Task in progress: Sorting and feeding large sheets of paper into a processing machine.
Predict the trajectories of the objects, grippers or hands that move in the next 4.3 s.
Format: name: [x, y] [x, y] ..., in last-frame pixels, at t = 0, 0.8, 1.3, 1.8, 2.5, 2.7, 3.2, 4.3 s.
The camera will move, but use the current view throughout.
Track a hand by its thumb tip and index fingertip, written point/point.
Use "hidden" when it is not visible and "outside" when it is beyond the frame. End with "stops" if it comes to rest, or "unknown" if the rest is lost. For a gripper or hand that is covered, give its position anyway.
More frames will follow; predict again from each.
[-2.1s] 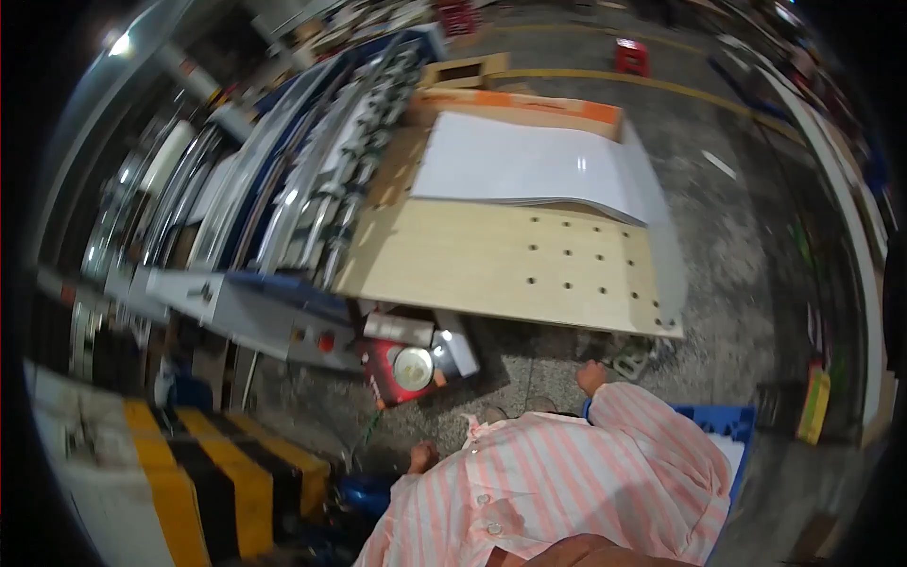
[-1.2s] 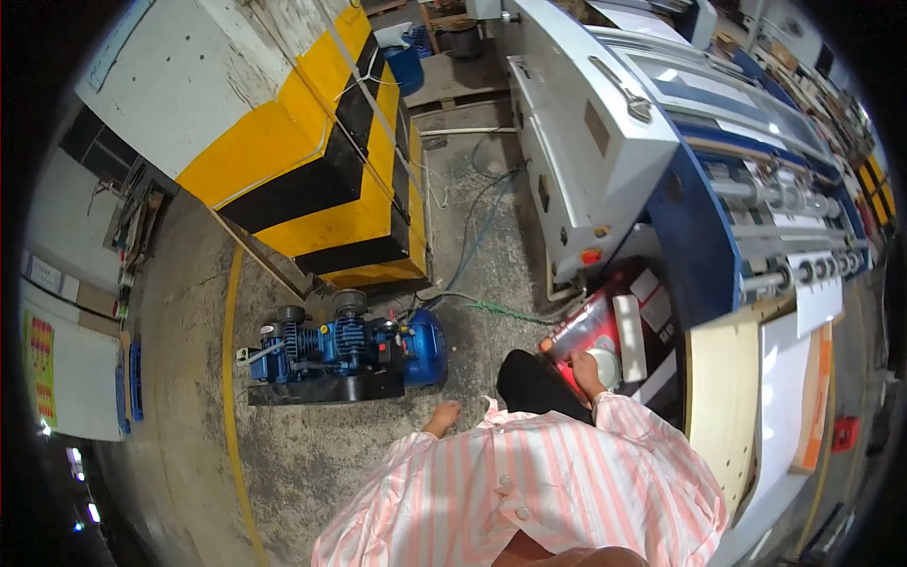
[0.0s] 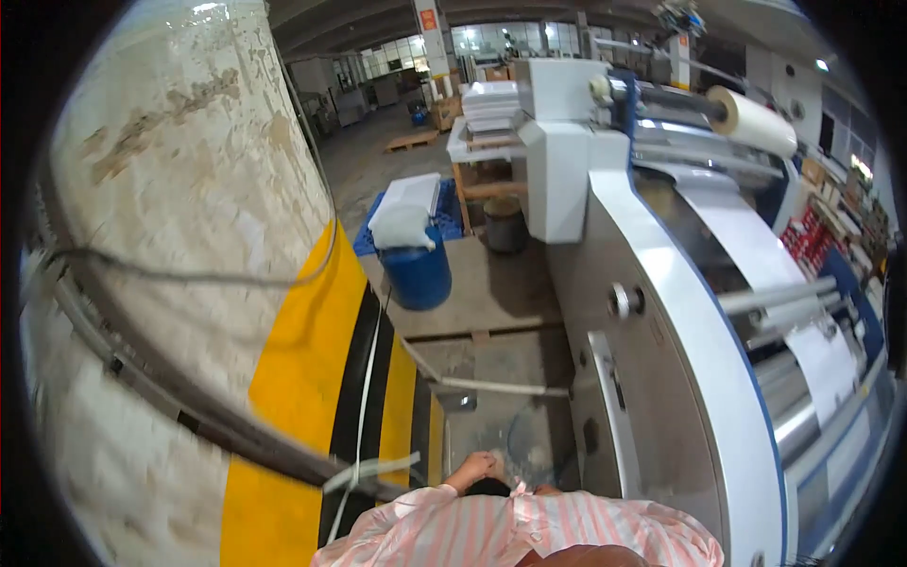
bunch of large white paper sheets: [492, 88] [492, 88] [492, 88] [492, 88] [492, 88] [483, 80] [472, 70] [476, 79]
left hand: [494, 457]/[494, 457] [441, 298]/[440, 302] [409, 267]/[409, 272] [402, 218]/[402, 222] [439, 160]/[439, 163] [443, 148]/[444, 150] [465, 102]/[467, 97] [468, 97]/[471, 97]
right hand: [528, 487]/[531, 490] [466, 298]/[468, 300] [456, 258]/[455, 261] [463, 182]/[460, 184] [465, 98]/[469, 96] [465, 100]/[471, 100] [471, 80]/[474, 81] [471, 93]/[475, 95]

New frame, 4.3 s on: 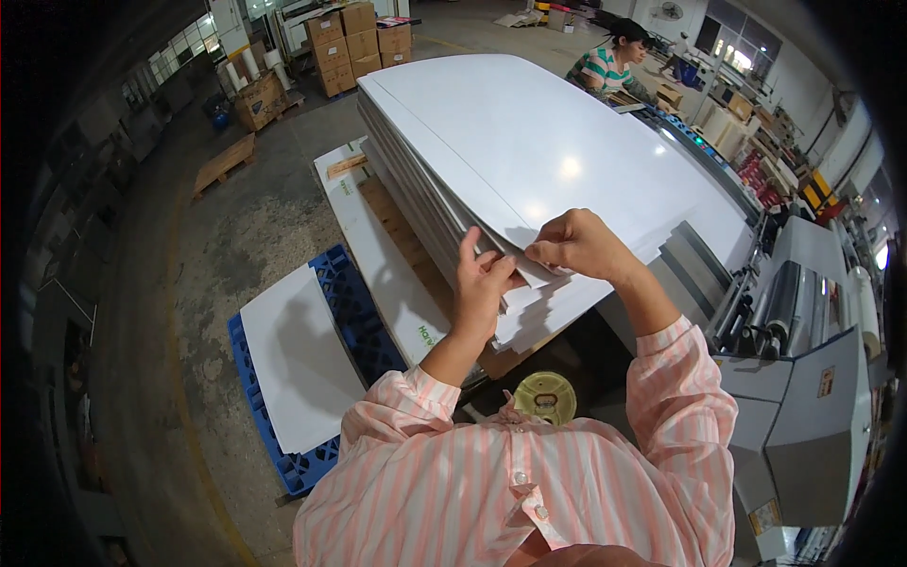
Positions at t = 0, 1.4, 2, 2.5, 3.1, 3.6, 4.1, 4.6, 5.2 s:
bunch of large white paper sheets: [517, 147] [518, 144] [525, 145] [522, 137] [529, 111] [516, 149] [518, 148] [517, 111] [517, 148]
left hand: [511, 255]/[503, 236] [514, 249]/[521, 252] [508, 256]/[513, 256] [521, 267]/[521, 274] [514, 265]/[516, 239] [512, 262]/[482, 233] [512, 261]/[492, 234] stops
right hand: [536, 249]/[545, 254] [538, 246]/[547, 250] [543, 239]/[544, 245] [544, 241]/[555, 242] [593, 188]/[577, 177] [547, 259]/[541, 241] [550, 274]/[543, 257] [595, 190]/[580, 195] [542, 264]/[548, 247]

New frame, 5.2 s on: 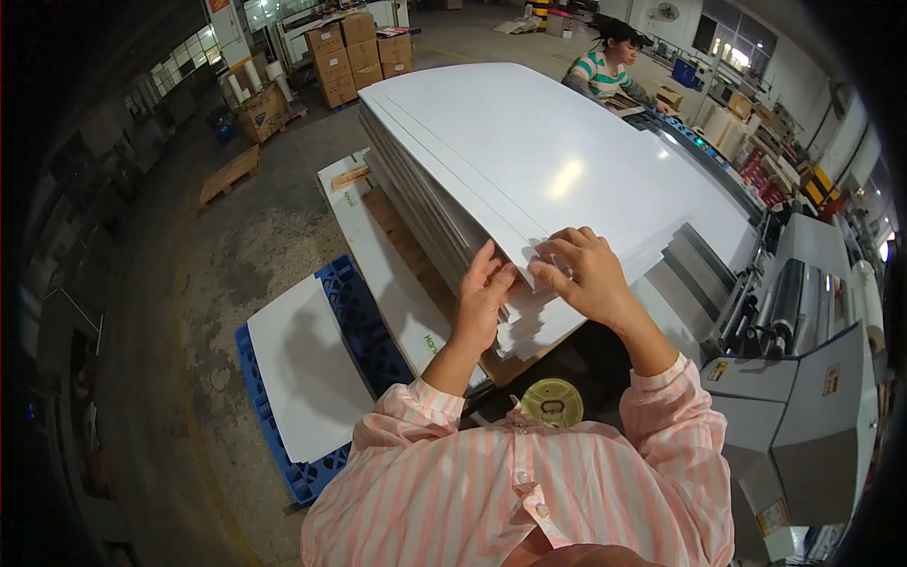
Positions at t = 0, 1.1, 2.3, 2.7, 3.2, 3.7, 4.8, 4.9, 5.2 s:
bunch of large white paper sheets: [514, 157] [579, 172] [585, 166] [610, 175] [560, 165] [515, 156] [491, 122] [494, 120] [502, 141]
left hand: [510, 267]/[496, 243] [492, 253]/[500, 259] [478, 245]/[474, 231] [495, 259]/[501, 242] [481, 257]/[471, 235] [491, 263]/[478, 242] [514, 270]/[515, 284] stops
right hand: [539, 270]/[546, 254] [507, 259]/[507, 260] [504, 265]/[505, 237] [523, 213]/[517, 210] [515, 280]/[534, 279] [514, 280]/[534, 265] [580, 210]/[565, 208] [596, 190]/[574, 199] [540, 252]/[533, 238]

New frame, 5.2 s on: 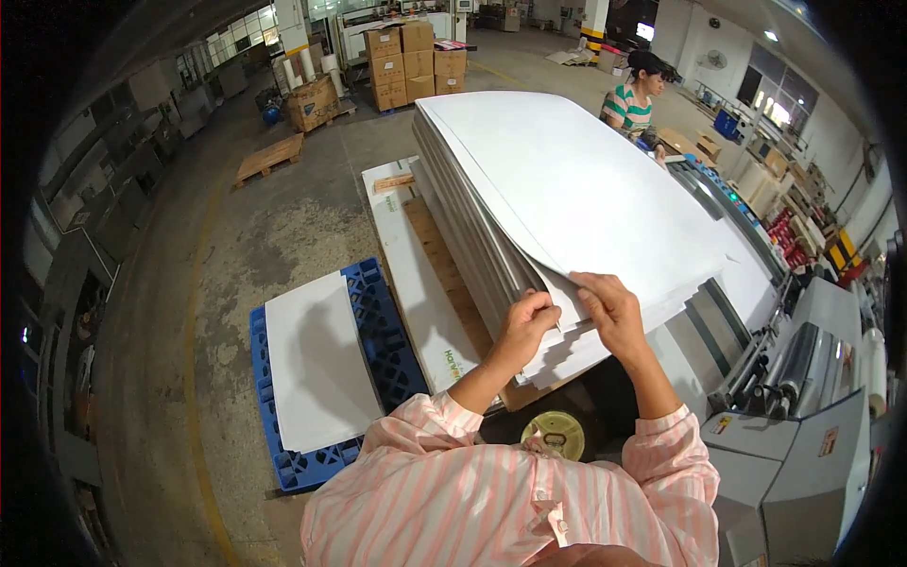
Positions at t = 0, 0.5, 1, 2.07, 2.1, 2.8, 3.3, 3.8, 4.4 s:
bunch of large white paper sheets: [564, 181] [573, 167] [564, 192] [541, 182] [542, 181] [552, 180] [556, 183] [559, 192] [559, 192]
left hand: [559, 308]/[558, 318] [562, 316]/[564, 287] [548, 292]/[548, 276] [559, 301]/[561, 313] [561, 305]/[561, 315] [562, 301]/[567, 303] [564, 315]/[569, 298] [538, 292]/[529, 274] [547, 304]/[531, 278]
right hand: [586, 293]/[579, 278] [618, 265]/[610, 252] [576, 308]/[582, 293] [579, 302]/[577, 283] [580, 306]/[578, 284] [580, 313]/[575, 286] [586, 302]/[579, 283] [566, 310]/[574, 298] [579, 316]/[571, 296]

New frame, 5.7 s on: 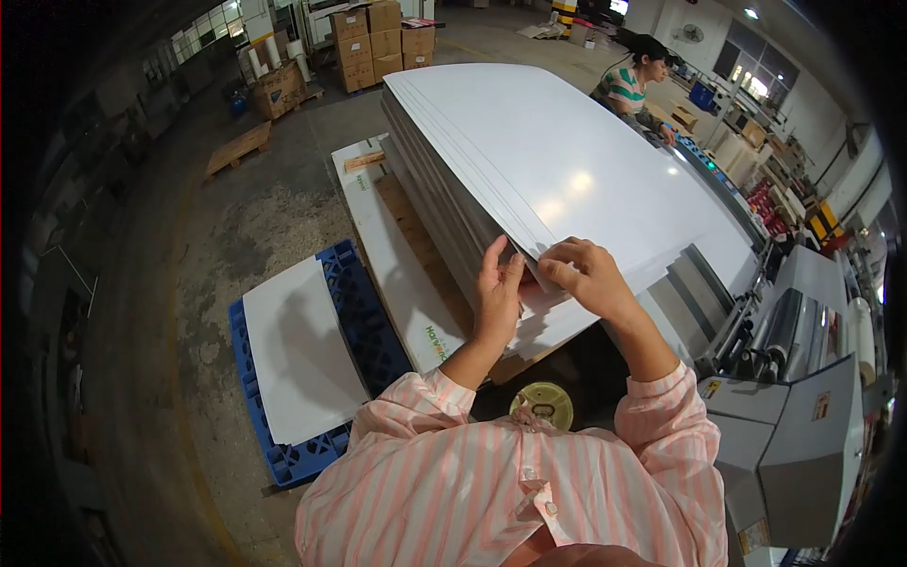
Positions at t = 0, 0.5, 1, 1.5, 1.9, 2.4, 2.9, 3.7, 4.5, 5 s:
bunch of large white paper sheets: [527, 156] [538, 159] [546, 157] [548, 141] [540, 158] [544, 156] [543, 160] [550, 155] [539, 155] [537, 155]
left hand: [517, 255]/[508, 237] [524, 278]/[501, 247] [521, 280]/[522, 263] [527, 301]/[528, 272] [522, 312]/[524, 285] [537, 286]/[529, 257] [509, 260]/[511, 245] [521, 311]/[523, 285] [505, 253]/[503, 240] [506, 249]/[507, 237]
right hand: [545, 269]/[549, 264] [558, 280]/[558, 250] [557, 263]/[549, 244] [594, 221]/[577, 225] [555, 272]/[550, 252] [572, 267]/[552, 247] [545, 299]/[552, 266] [553, 266]/[549, 254] [568, 273]/[546, 255] [548, 292]/[544, 264]

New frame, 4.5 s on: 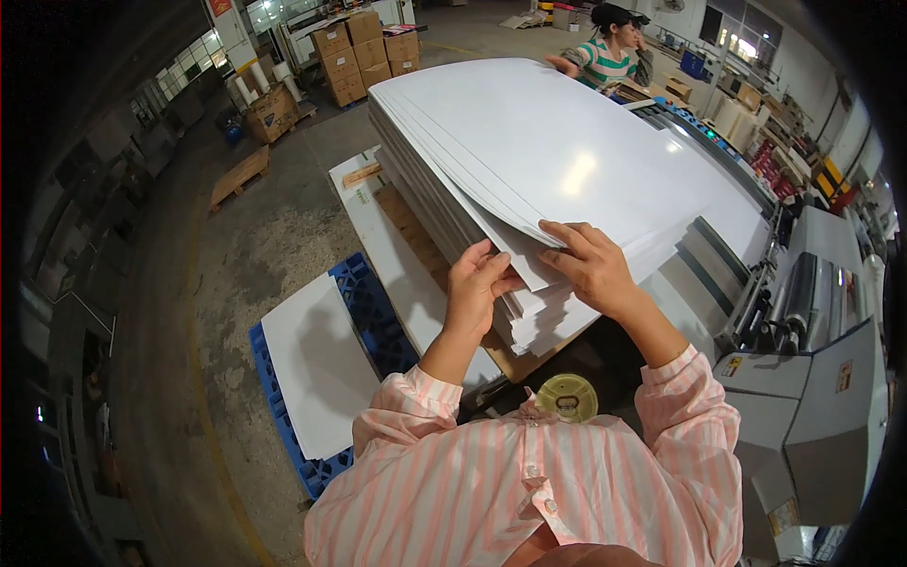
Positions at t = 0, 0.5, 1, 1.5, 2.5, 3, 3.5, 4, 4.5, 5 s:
left hand: [503, 253]/[501, 240] [503, 249]/[504, 236] [507, 249]/[501, 237] [502, 252]/[502, 239] [523, 277]/[526, 283] [530, 279]/[535, 263] [505, 268]/[484, 242] [509, 266]/[498, 243] stops
right hand: [568, 266]/[542, 251] [549, 288]/[542, 260] [550, 278]/[542, 266] [554, 244]/[568, 241] [560, 268]/[552, 249] [578, 211]/[572, 229] [571, 269]/[546, 245] [553, 286]/[543, 267] [546, 285]/[542, 265] [550, 246]/[562, 242]

